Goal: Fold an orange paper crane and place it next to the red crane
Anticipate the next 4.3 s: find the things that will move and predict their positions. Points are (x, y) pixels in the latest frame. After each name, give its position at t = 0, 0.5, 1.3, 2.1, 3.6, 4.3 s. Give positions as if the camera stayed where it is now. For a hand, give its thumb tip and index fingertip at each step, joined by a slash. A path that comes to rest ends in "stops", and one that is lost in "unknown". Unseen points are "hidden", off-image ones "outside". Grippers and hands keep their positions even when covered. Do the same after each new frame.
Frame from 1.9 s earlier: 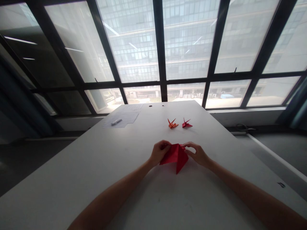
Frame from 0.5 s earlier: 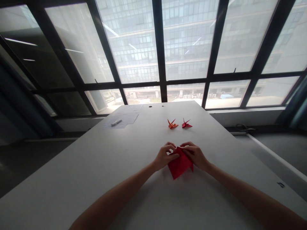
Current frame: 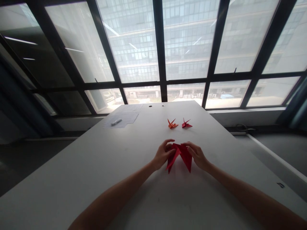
red origami paper: (179, 154) (176, 152) (179, 151) (181, 142) (177, 152) (177, 155)
left hand: (176, 150)/(175, 141) (173, 146)/(172, 140) (177, 155)/(178, 147) (171, 148)/(171, 150) (172, 147)/(173, 146) (175, 154)/(176, 153)
right hand: (187, 148)/(181, 145) (186, 151)/(182, 144) (185, 151)/(181, 148) (192, 144)/(188, 141) (188, 150)/(184, 149) (185, 150)/(182, 149)

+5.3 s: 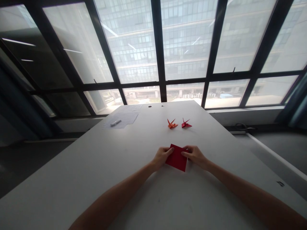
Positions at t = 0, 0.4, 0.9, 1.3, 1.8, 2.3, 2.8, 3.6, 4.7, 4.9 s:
left hand: (175, 147)/(177, 152) (178, 150)/(178, 155) (179, 156)/(179, 154) (178, 155)/(179, 152) (178, 154)/(179, 151) (179, 154)/(179, 153) (179, 154)/(179, 154) (179, 154)/(179, 154) (179, 154)/(180, 154) (177, 149)/(178, 152)
right hand: (181, 152)/(180, 153) (181, 150)/(182, 153) (186, 144)/(184, 142) (184, 147)/(187, 137) (187, 143)/(184, 137) (181, 153)/(181, 140) (182, 151)/(182, 139) (182, 154)/(181, 139) (181, 153)/(180, 141) (182, 152)/(181, 141)

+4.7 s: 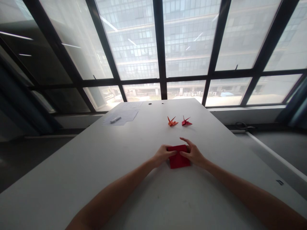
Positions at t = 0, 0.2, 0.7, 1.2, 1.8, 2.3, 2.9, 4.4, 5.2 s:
red origami paper: (179, 157) (179, 155) (180, 156) (177, 155) (177, 152) (175, 151) (175, 152) (179, 149) (179, 157)
left hand: (179, 152)/(179, 151) (177, 147)/(178, 150) (177, 156)/(183, 147) (180, 161)/(179, 145) (180, 160)/(176, 144) (178, 158)/(173, 143) (179, 157)/(176, 144) (177, 155)/(178, 145) (174, 152)/(175, 152)
right hand: (181, 151)/(180, 138) (182, 149)/(180, 138) (184, 150)/(181, 139) (180, 158)/(176, 146) (192, 146)/(189, 138) (185, 153)/(183, 146) unknown

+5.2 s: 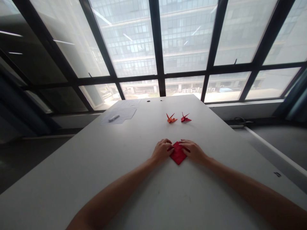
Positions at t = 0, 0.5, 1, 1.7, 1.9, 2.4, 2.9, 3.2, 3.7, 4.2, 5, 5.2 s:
red origami paper: (178, 153) (179, 154) (179, 154) (178, 154) (178, 152) (175, 148) stops
left hand: (173, 148)/(175, 148) (174, 150)/(176, 143) (173, 150)/(178, 140) (173, 151)/(180, 146) (179, 156)/(182, 145) (178, 153)/(177, 142) (178, 153)/(177, 143) (170, 147)/(169, 140) (180, 161)/(177, 144) (176, 151)/(176, 151) (174, 148)/(177, 145) (173, 148)/(177, 147)
right hand: (183, 148)/(178, 145) (183, 148)/(179, 145) (184, 148)/(178, 143) (183, 152)/(177, 153) (181, 153)/(178, 153) (185, 146)/(183, 148) (181, 153)/(176, 144) (181, 152)/(176, 145) (182, 152)/(177, 144) (181, 151)/(176, 146) (182, 146)/(181, 146) (184, 145)/(181, 146)

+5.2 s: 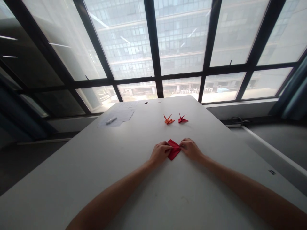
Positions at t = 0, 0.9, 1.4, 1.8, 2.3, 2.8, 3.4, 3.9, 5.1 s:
left hand: (171, 149)/(175, 148) (173, 151)/(176, 149) (173, 150)/(176, 150) (172, 149)/(175, 148) (172, 151)/(176, 145) (177, 159)/(176, 145) (171, 152)/(170, 140) (175, 158)/(174, 145) (173, 152)/(175, 147)
right hand: (181, 146)/(179, 147) (182, 148)/(181, 150) (183, 148)/(178, 143) (179, 154)/(178, 142) (177, 159)/(173, 147) (176, 158)/(175, 144) (175, 158)/(173, 145) (177, 155)/(177, 142) (179, 151)/(175, 147)

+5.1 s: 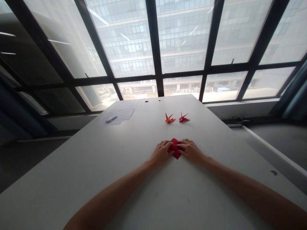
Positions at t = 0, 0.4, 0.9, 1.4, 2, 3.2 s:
left hand: (174, 152)/(175, 146) (173, 149)/(174, 138) (170, 149)/(173, 148) (171, 150)/(178, 147) (175, 153)/(176, 148) (172, 153)/(175, 148)
right hand: (179, 150)/(175, 147) (181, 150)/(175, 141) (182, 147)/(183, 151) (182, 148)/(179, 148) stops

